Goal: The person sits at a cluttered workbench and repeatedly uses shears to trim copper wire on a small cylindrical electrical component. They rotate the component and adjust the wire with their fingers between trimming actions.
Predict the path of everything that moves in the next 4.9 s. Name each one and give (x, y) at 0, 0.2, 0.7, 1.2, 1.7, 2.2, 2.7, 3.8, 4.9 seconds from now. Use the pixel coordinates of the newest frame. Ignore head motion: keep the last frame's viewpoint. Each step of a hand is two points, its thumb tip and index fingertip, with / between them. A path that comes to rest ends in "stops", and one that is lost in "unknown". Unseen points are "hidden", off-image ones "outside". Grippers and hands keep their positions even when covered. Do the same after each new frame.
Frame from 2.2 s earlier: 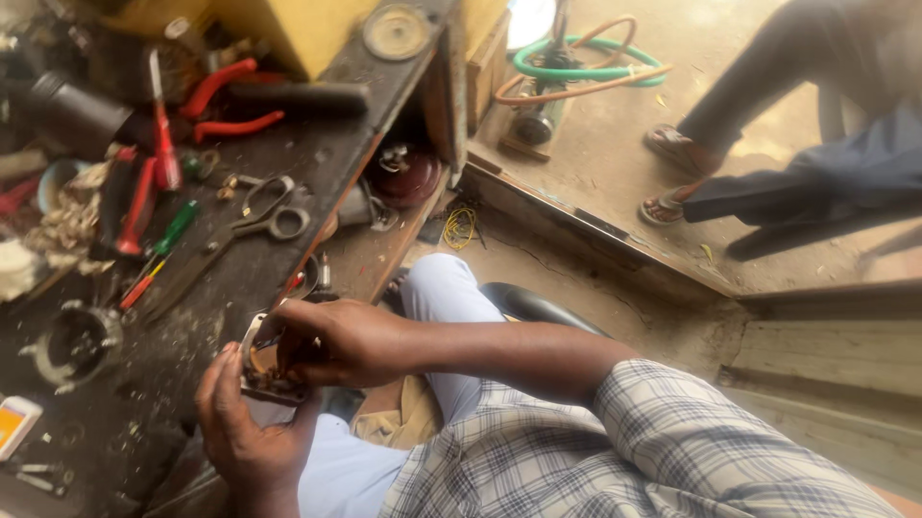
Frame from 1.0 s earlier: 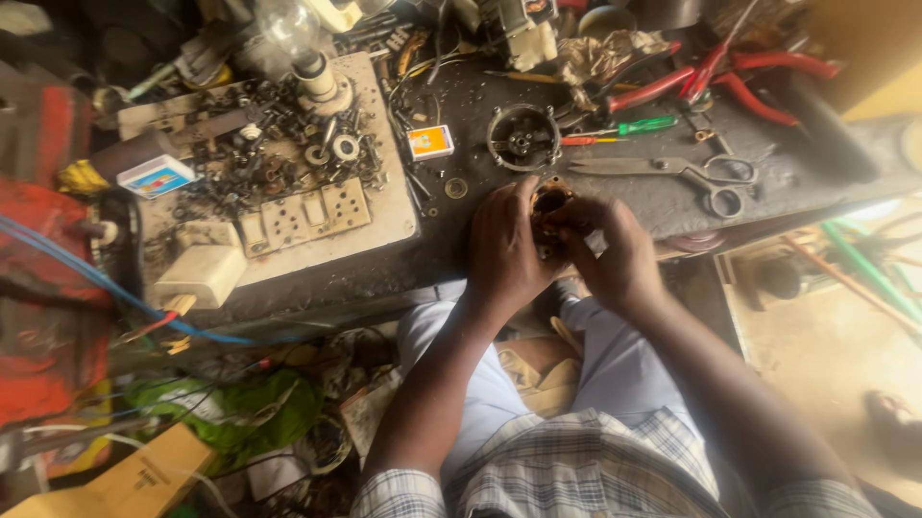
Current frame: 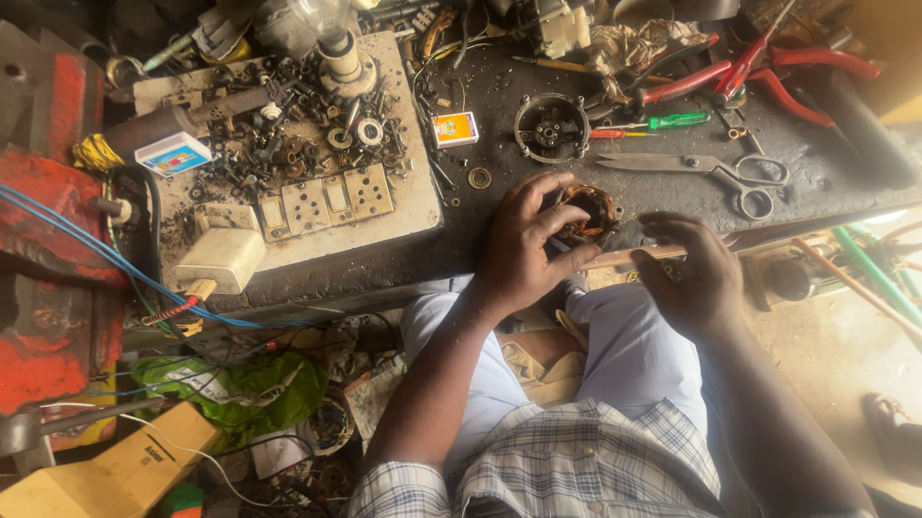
small motor stator with copper windings: (586, 216) (585, 216) (584, 219) (581, 216) (585, 214) (586, 216) (588, 218) (600, 206) (605, 207)
left hand: (596, 252)/(581, 215) (589, 249)/(582, 218) (582, 255)/(574, 244) (598, 266)/(569, 159) (587, 253)/(579, 169) (578, 256)/(593, 191) (587, 264)/(592, 192) (603, 263)/(606, 212) (597, 264)/(612, 207)
right hand: (635, 252)/(653, 224) (612, 241)/(626, 209) (611, 219)/(610, 211) (607, 230)/(609, 212) (626, 226)/(621, 201) (609, 233)/(615, 221) (611, 243)/(617, 239) (604, 245)/(616, 232) (596, 239)/(606, 230)

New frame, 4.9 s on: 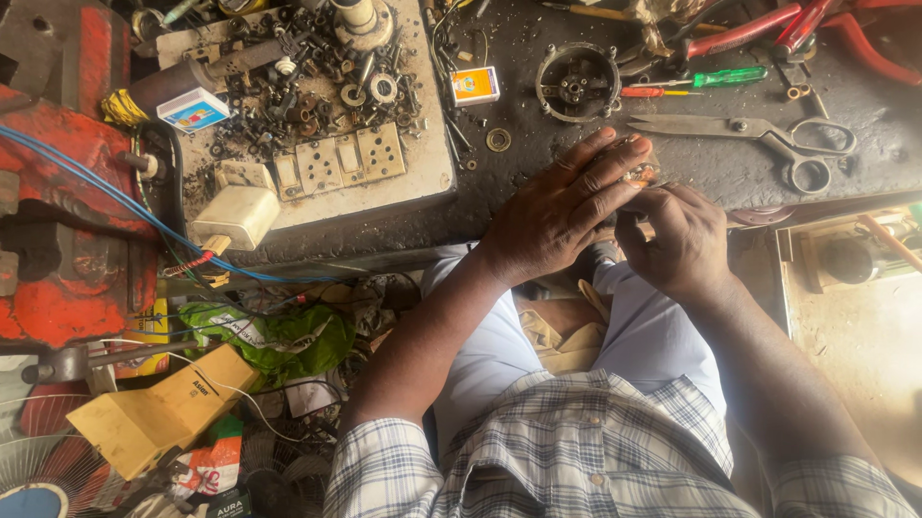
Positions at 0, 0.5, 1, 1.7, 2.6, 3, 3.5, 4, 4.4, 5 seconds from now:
small motor stator with copper windings: (634, 176) (636, 171) (625, 175) (621, 176) (617, 180) (616, 181) (618, 180) (624, 185) stops
large metal shears: (749, 128) (749, 128) (749, 128) (745, 136) (690, 308) (649, 310) (645, 302) (650, 309) (641, 316) (636, 317)
left hand: (621, 237)/(640, 176) (622, 226)/(635, 172) (607, 215)/(622, 169) (605, 216)/(602, 181) (586, 207)/(595, 190) (585, 209)/(591, 195) (588, 210)/(593, 195) (594, 213)/(597, 203) stops
right hand: (623, 210)/(634, 201) (622, 199)/(633, 199) (716, 198)/(734, 193) (797, 195)/(796, 172) (716, 383)/(688, 348) (698, 381)/(663, 372) (696, 369)/(658, 368) (728, 370)/(670, 380) (713, 369)/(656, 384) (701, 366)/(647, 382)

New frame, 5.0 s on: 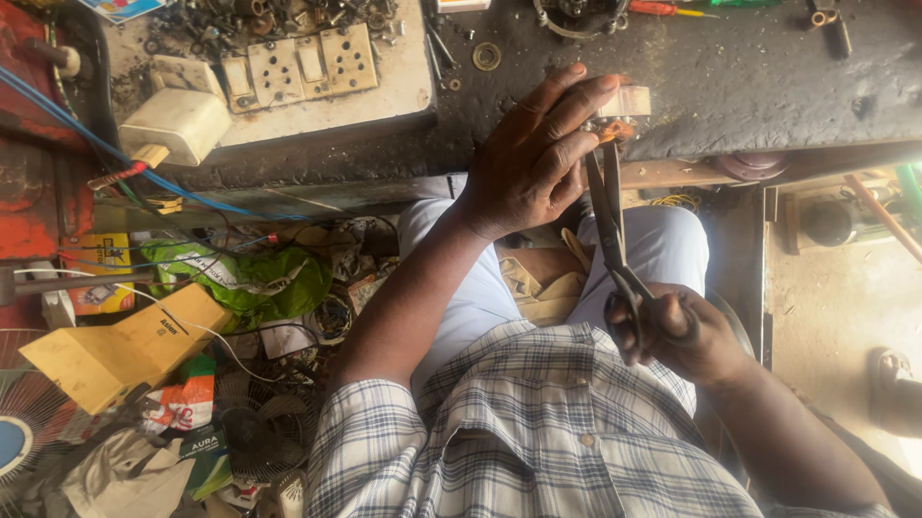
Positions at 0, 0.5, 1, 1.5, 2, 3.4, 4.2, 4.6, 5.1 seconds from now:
large metal shears: (615, 252) (606, 226) (601, 220) (599, 243) (804, 176) (784, 42) stops
left hand: (583, 144)/(587, 129) (586, 147)/(587, 133) (581, 142)/(585, 126) (577, 139)/(581, 117) (579, 152)/(585, 118) (585, 188)/(607, 107) (587, 178)/(619, 106) (591, 161)/(621, 106) (587, 167)/(625, 107)
right hand: (676, 306)/(620, 323) (651, 270)/(600, 275) (621, 268)/(601, 273) (614, 303)/(604, 299) (800, 263)/(787, 266) (589, 162)/(597, 142) (584, 201)/(588, 161) (613, 156)/(624, 137) (609, 148)/(623, 153)

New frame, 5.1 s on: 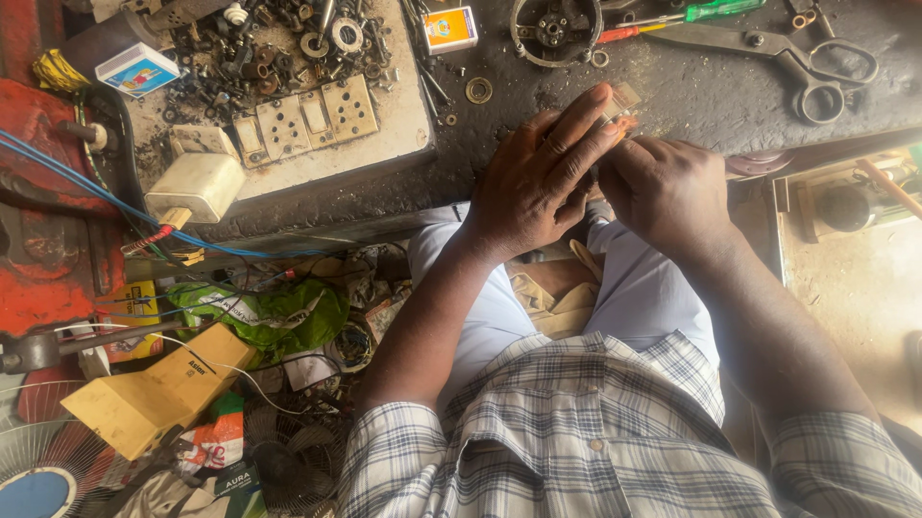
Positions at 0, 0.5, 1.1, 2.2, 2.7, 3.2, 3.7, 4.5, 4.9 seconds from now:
small motor stator with copper windings: (618, 115) (617, 114) (618, 118) (596, 124) (590, 125) (591, 130) (592, 132) (597, 130) (583, 135)
left hand: (587, 182)/(616, 126) (593, 179)/(611, 127) (584, 180)/(615, 125) (577, 188)/(600, 129) (571, 192)/(594, 133) (568, 193)/(589, 137) (568, 191)/(592, 135) (574, 191)/(591, 129) (566, 195)/(576, 138)
right hand: (606, 163)/(620, 166) (610, 158)/(618, 149) (627, 156)/(646, 139) (601, 161)/(620, 144) (600, 162)/(620, 135) (600, 164)/(612, 151) (599, 171)/(612, 157) (608, 174)/(611, 148) (590, 180)/(604, 155)

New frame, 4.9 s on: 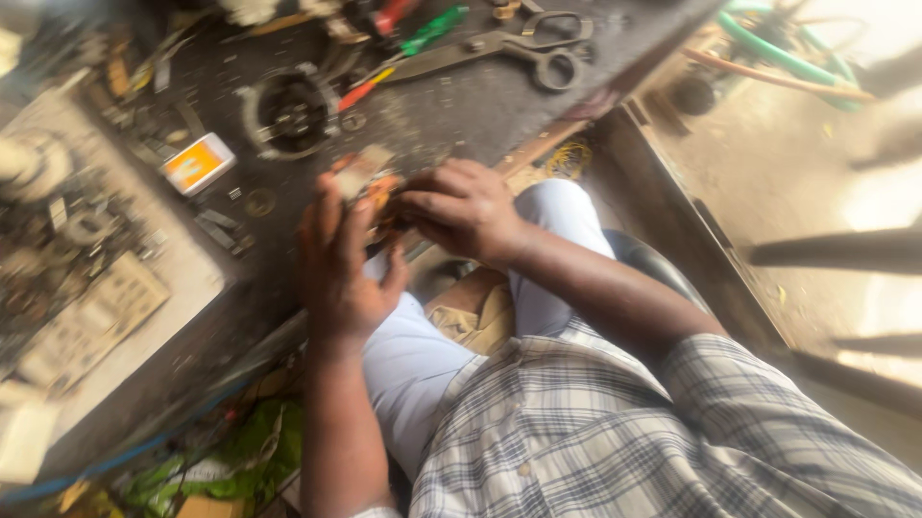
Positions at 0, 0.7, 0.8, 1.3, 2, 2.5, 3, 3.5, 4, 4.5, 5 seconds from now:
small motor stator with copper windings: (372, 187) (369, 188) (378, 185) (388, 170) (391, 165) (394, 159) (393, 162) (387, 164) (387, 165) (383, 172) (383, 173)
large metal shears: (487, 46) (487, 46) (487, 46) (487, 46) (487, 46) (487, 46) (487, 46) (487, 46) (487, 46) (481, 39) (537, 59)
left hand: (396, 241)/(357, 199) (396, 242)/(359, 203) (398, 241)/(360, 199) (413, 241)/(367, 190) (401, 223)/(368, 183) (408, 220)/(372, 179) (431, 224)/(366, 186) (417, 226)/(365, 185) (398, 223)/(370, 180) stops
right hand: (407, 218)/(398, 197) (412, 216)/(408, 199) (414, 217)/(411, 197) (424, 193)/(427, 190) (417, 197)/(419, 197) (414, 198)/(407, 197) (399, 213)/(414, 209) (409, 221)/(395, 219) (442, 178)/(442, 183) (556, 56)/(550, 51) (597, 103)/(597, 83)

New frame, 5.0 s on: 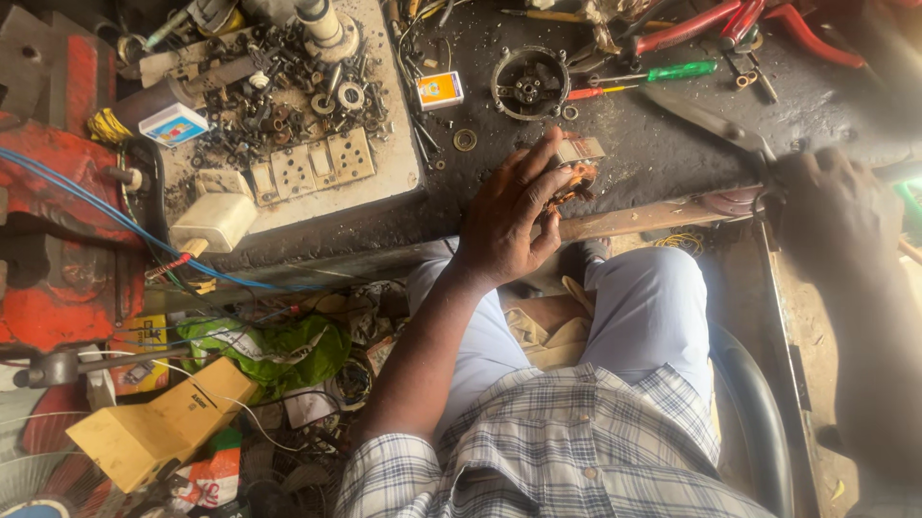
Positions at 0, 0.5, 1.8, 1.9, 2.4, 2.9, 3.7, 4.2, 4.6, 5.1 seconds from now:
small motor stator with copper windings: (578, 167) (587, 157) (588, 154) (590, 153) (589, 154) (591, 154) (590, 153) (591, 154) (595, 151) (599, 150)
large metal shears: (742, 138) (738, 246) (615, 276) (613, 275) (600, 257) (600, 262) (743, 134) (704, 109) stops
left hand: (554, 214)/(564, 167) (563, 204)/(576, 161) (571, 208)/(580, 164) (570, 210)/(580, 166) (569, 209)/(578, 166) (574, 206)/(581, 164) (571, 201)/(581, 157) (566, 209)/(580, 161) (593, 219)/(581, 161) (591, 206)/(598, 153)
right hand: (775, 202)/(785, 185) (734, 283)/(731, 262) (691, 321)/(643, 313) (690, 315)/(645, 319) (671, 288)/(628, 290) (657, 304)/(645, 306) (801, 173)/(802, 164) (609, 221)/(604, 190) (590, 202)/(587, 191) (586, 208)/(583, 204)

